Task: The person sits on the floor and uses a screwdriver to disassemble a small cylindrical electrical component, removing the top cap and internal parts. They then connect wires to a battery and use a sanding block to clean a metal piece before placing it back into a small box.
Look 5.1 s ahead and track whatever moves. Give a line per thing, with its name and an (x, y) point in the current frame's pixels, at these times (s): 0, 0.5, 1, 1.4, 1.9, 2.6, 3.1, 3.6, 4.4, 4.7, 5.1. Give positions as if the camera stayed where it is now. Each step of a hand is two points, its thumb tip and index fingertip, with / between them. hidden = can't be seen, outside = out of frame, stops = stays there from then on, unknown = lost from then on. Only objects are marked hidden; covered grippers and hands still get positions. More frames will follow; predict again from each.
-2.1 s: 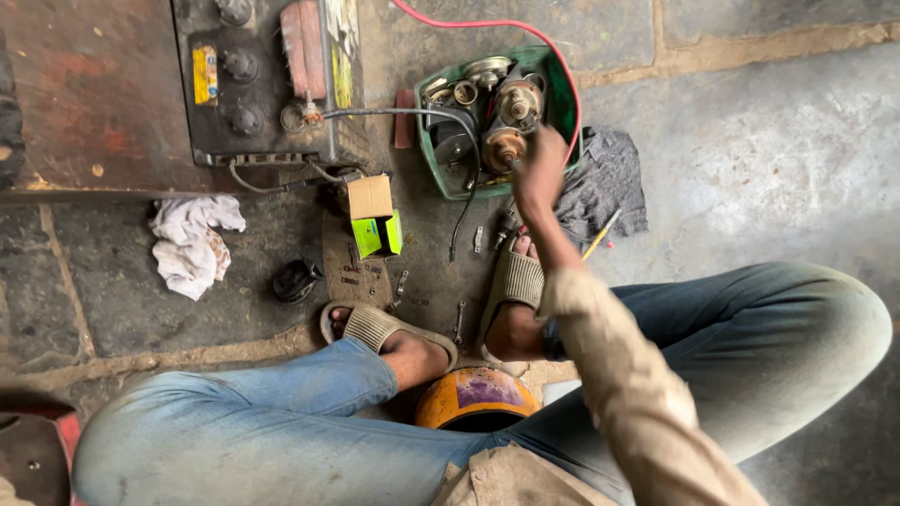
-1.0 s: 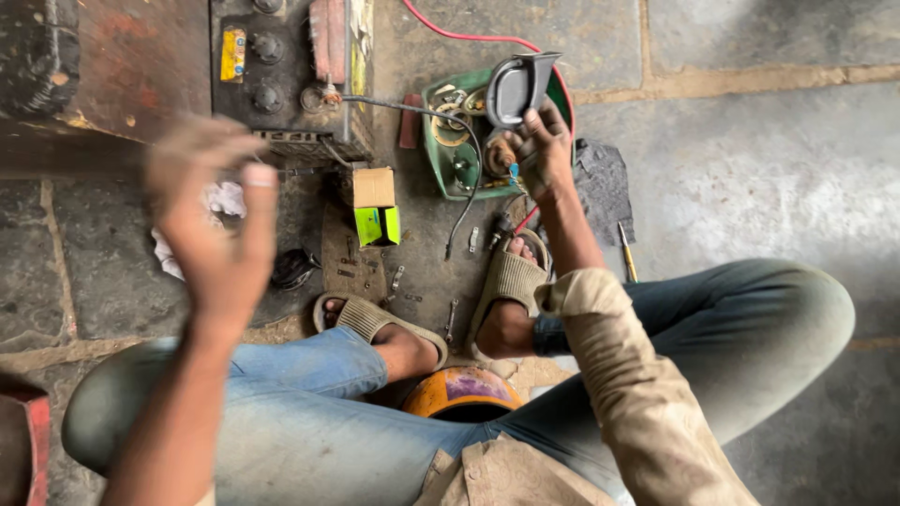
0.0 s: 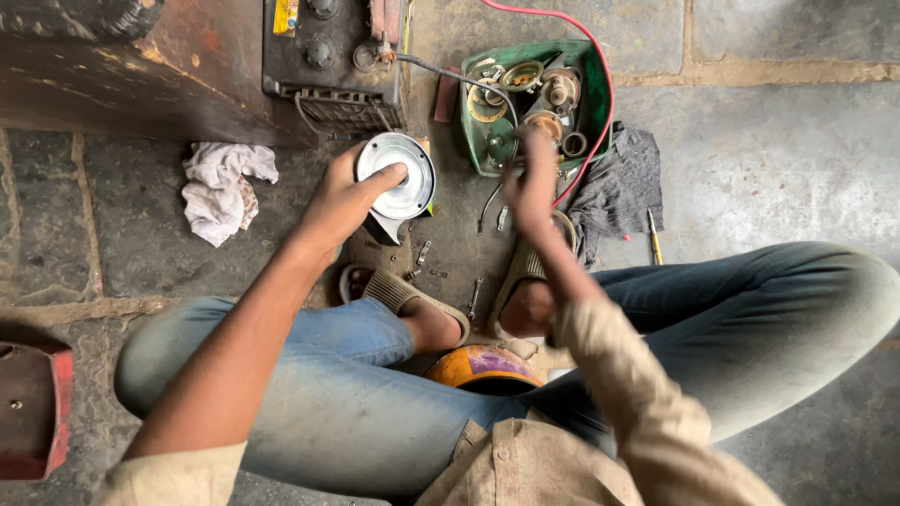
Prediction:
black round horn cover with bracket: (395, 176) (418, 197) (394, 163) (401, 186) (455, 256) (471, 241) stops
cream horn housing with orange coil: (522, 76) (523, 79) (524, 83) (520, 103) (520, 216) (502, 227) (472, 246) (476, 227) (462, 247) (452, 237) (357, 195)
round black and metal horn assembly: (320, 236) (320, 236) (320, 236) (320, 236) (320, 236) (320, 236) (311, 224) (301, 224) (292, 232) stops
left hand: (403, 173)/(407, 160) (428, 208)/(420, 184) (405, 178)/(400, 158) (411, 180)/(412, 170) (460, 243)/(446, 223) (401, 221)/(381, 222) (308, 207)/(288, 203) (289, 220)/(277, 229) (441, 247)/(446, 232) (434, 241)/(439, 226) (346, 206)/(341, 190)
right hand: (509, 150)/(510, 127) (524, 96)/(524, 80) (523, 90)/(512, 73) (531, 134)/(527, 120) (529, 240)/(532, 236) (533, 261)/(519, 252) (502, 271)/(494, 259) (507, 260)/(495, 250) (510, 289)/(485, 270) (496, 271)/(472, 255) (471, 241)/(464, 230)

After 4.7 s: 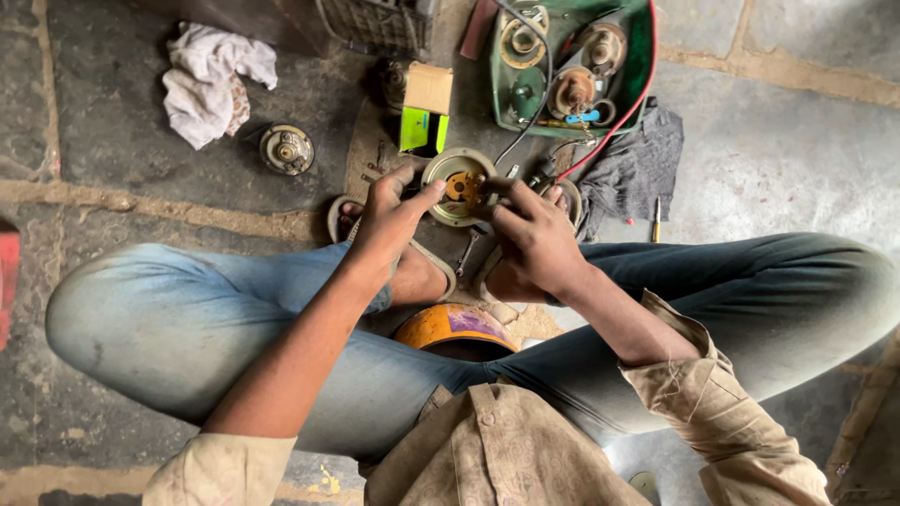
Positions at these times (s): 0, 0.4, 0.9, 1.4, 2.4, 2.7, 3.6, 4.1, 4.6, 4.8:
cream horn housing with orange coil: (460, 186) (360, 121) (364, 128) (368, 130) (372, 131) (369, 132) (339, 146) stops
shiny metal contact strip: (511, 175) (511, 175) (511, 175) (511, 175) (511, 175) (511, 169) (515, 234) (543, 263) (558, 267) (556, 262)
left hand: (441, 186)/(447, 171) (352, 129)/(348, 111) (357, 139)/(339, 122) (359, 141)/(327, 126) (364, 144)/(353, 123) (359, 142)/(336, 122) (324, 150)/(301, 143) (420, 193)/(402, 167) (422, 211)/(406, 198) (428, 201)/(417, 193)
right hand: (499, 230)/(479, 208) (474, 196)/(469, 183) (436, 224)/(430, 200) (429, 223)/(433, 206) (500, 166)/(517, 168) (507, 161)/(524, 162) (516, 246)/(522, 220) (538, 279)/(548, 263) (553, 284)/(549, 259) (558, 273)/(557, 253)

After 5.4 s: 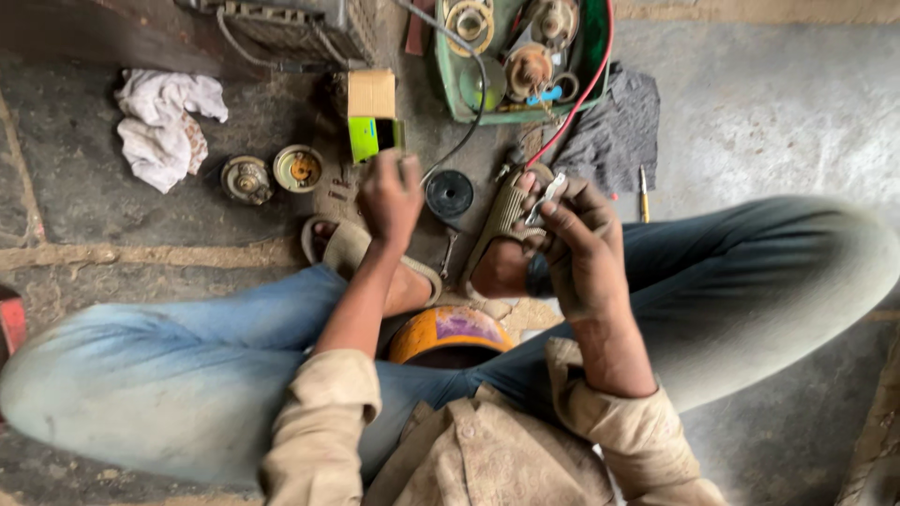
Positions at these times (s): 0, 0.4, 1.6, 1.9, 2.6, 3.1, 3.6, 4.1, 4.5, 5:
shiny metal contact strip: (546, 198) (529, 210) hidden (449, 2) outside outside outside outside outside outside
reddish sandpaper piece: (418, 28) (420, 10) outside outside outside outside outside stops
left hand: (411, 152)/(401, 149) (412, 21)/(404, 24) outside outside outside outside outside outside outside outside
right hand: (549, 208)/(549, 193) (532, 216)/(533, 207) (452, 41)/(461, 47) (452, 12)/(442, 16) outside outside outside outside outside outside

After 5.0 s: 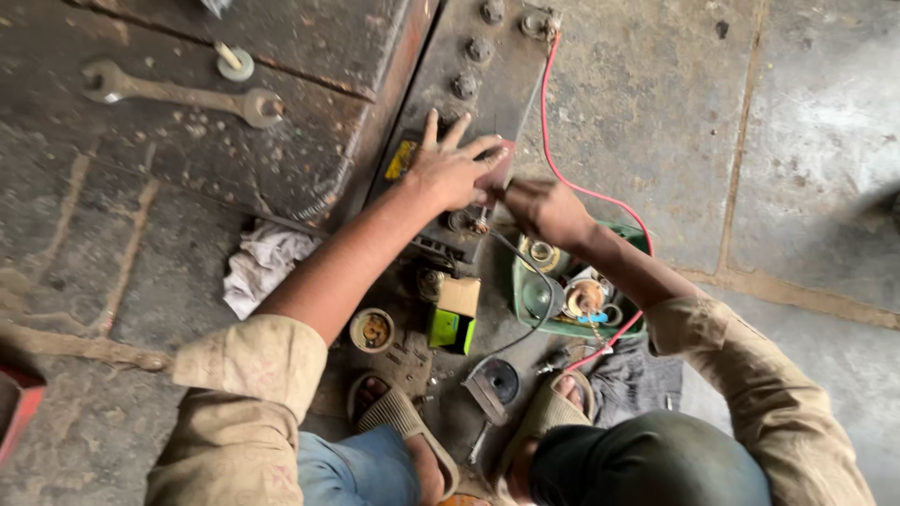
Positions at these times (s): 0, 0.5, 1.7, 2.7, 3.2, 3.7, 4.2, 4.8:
shiny metal contact strip: (495, 193) (496, 195) (508, 168) (524, 159) (504, 169) (515, 163) (513, 167) (546, 179)
right hand: (521, 206)/(499, 183) (519, 204)/(498, 185) (523, 191)/(509, 178) (533, 170)/(524, 164) (524, 189)/(504, 165) (525, 193)/(512, 180) (532, 206)/(517, 189) (537, 180)/(539, 178)

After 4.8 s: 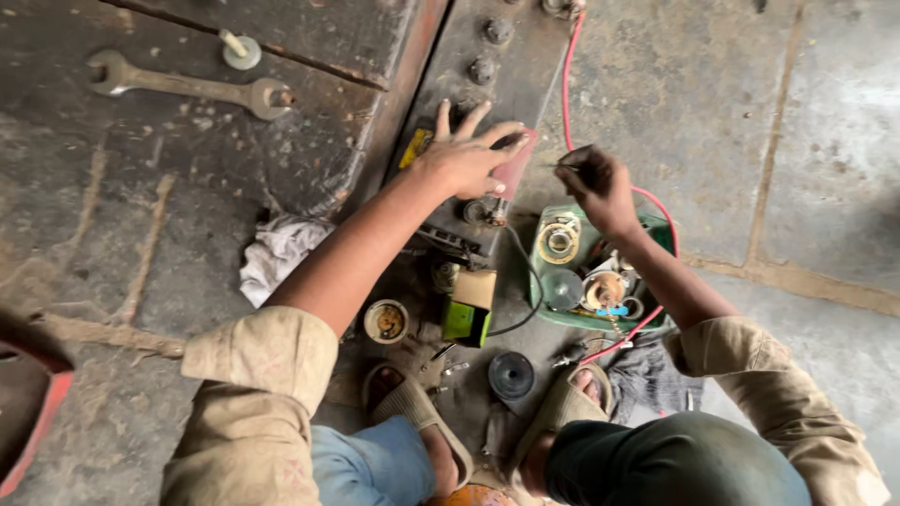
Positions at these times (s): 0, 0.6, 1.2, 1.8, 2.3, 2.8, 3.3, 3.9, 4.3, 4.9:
shiny metal contact strip: (565, 167) (551, 157) (510, 173) (527, 160) (517, 163) (526, 168) (516, 180) (525, 170) (519, 171) (551, 182)
left hand: (499, 194)/(523, 142) (498, 193)/(501, 170) (498, 195)/(523, 143) (499, 199)/(521, 144) (497, 195)/(524, 140) stops
right hand: (556, 168)/(559, 166) (548, 178)/(543, 160) (528, 188)/(517, 176) (537, 183)/(529, 175) (533, 185)/(525, 174) (537, 182)/(530, 175) (546, 188)/(529, 174) (537, 180)/(525, 169) (551, 182)/(540, 173) (559, 195)/(556, 194)

